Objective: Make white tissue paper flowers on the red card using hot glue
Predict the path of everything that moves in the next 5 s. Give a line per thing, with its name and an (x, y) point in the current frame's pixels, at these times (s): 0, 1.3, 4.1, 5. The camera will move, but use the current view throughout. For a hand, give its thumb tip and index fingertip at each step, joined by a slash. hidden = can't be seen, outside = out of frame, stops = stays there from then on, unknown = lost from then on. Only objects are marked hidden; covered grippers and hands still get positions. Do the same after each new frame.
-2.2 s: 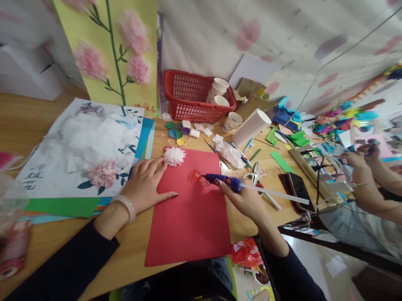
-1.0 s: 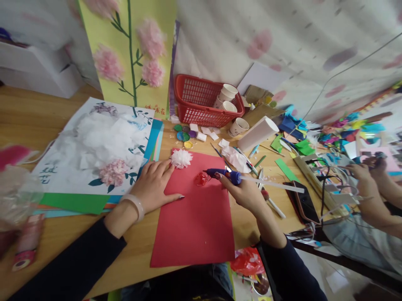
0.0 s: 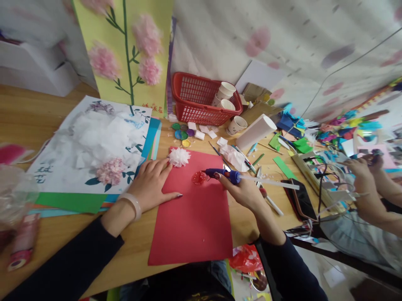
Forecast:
right hand: (217, 175)/(220, 186) (213, 177)/(222, 191) (213, 176)/(227, 191) (218, 175)/(224, 189)

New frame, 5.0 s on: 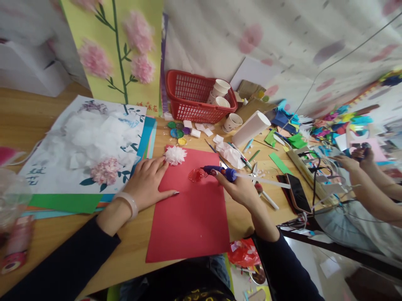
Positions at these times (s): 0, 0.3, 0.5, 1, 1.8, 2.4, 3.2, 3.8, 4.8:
blue hot glue gun: (223, 173) (221, 174) (224, 176) (227, 178) (226, 182) (224, 186) (218, 179) (214, 182) (223, 185)
right hand: (214, 172)/(220, 185) (213, 173)/(219, 185) (216, 175)/(223, 188) (219, 177)/(230, 190) (217, 182)/(227, 195) (214, 187)/(231, 201) (209, 180)/(219, 195) (204, 182)/(219, 196) (212, 186)/(232, 200)

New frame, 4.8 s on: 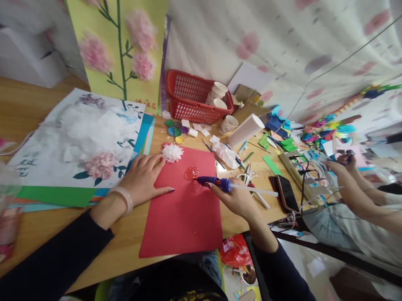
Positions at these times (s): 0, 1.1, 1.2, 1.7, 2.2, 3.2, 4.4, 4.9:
blue hot glue gun: (218, 183) (220, 170) (218, 175) (209, 175) (211, 171) (210, 171) (218, 170) (215, 170)
right hand: (208, 184)/(226, 197) (209, 170)/(216, 186) (208, 173)/(215, 188) (200, 174)/(214, 189) (203, 172)/(214, 186) (202, 171)/(216, 185) (210, 169)/(215, 183) (207, 169)/(216, 181)

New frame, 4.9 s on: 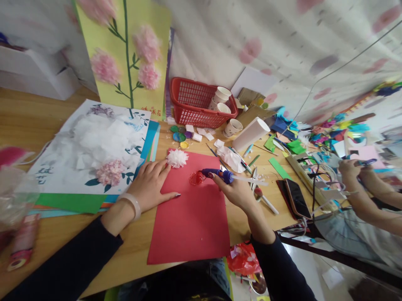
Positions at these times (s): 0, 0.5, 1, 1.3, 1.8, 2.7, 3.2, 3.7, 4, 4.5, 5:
blue hot glue gun: (220, 176) (225, 177) (230, 178) (221, 179) (215, 181) (222, 189) (225, 188) (226, 182) (225, 181) (243, 170) (290, 174)
right hand: (213, 174)/(221, 186) (217, 177)/(226, 190) (220, 178)/(227, 193) (213, 179)/(220, 195) (206, 181)/(219, 196) (212, 189)/(228, 203) (217, 187)/(229, 201) (216, 180)/(224, 195) (212, 179)/(222, 194) (234, 168)/(229, 180) (281, 169)/(276, 174)

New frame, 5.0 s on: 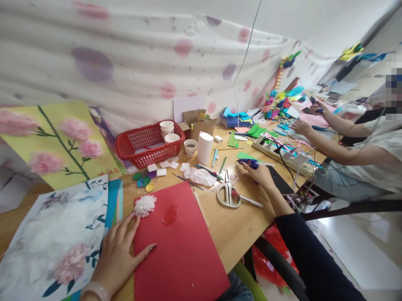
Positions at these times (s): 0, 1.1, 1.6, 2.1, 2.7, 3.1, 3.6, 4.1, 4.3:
thin wooden stick: (200, 207) (205, 194) (204, 196) (195, 197) (181, 198) (177, 204) (187, 209) (183, 212) (183, 211)
small white tissue paper square: hidden hidden (83, 247) (104, 232) (163, 207) (163, 215) (164, 216) (161, 217) (160, 216)
left hand: (150, 241)/(140, 217) outside (69, 267)/(83, 249) (109, 234)/(105, 237) (160, 209)/(156, 206) (161, 215)/(156, 213) (163, 216)/(154, 216) (160, 217)/(152, 209) (154, 214)/(152, 211)
right hand: (242, 163)/(244, 168) (212, 198)/(210, 198) (206, 199)/(204, 205) unknown

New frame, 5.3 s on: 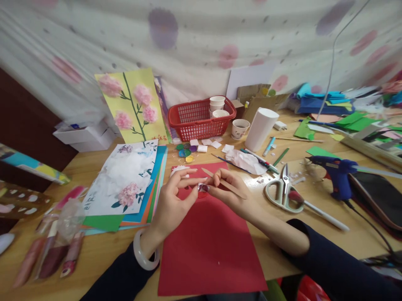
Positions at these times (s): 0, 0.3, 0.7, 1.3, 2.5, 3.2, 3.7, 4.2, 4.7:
thin wooden stick: (222, 183) (225, 184) (224, 182) (225, 172) (228, 173) (224, 177) (233, 168) (232, 168) (235, 161)
small white tissue paper square: (202, 186) (203, 187) (205, 187) (193, 176) (205, 177) stops
left hand: (200, 188)/(196, 174) (200, 186)/(190, 170) (200, 188)/(192, 169) (190, 180)/(186, 168) (205, 178)/(208, 163) (205, 177)/(210, 163) (204, 168)/(205, 156) (207, 178)/(206, 175) (202, 182)/(198, 184)
right hand: (205, 186)/(218, 186) (205, 186)/(218, 185) (207, 186)/(217, 184) (222, 162)/(217, 174) (225, 158)/(222, 177) (219, 162)/(217, 180) (236, 152)/(228, 169) (236, 151)/(225, 168) (246, 144)/(238, 159)

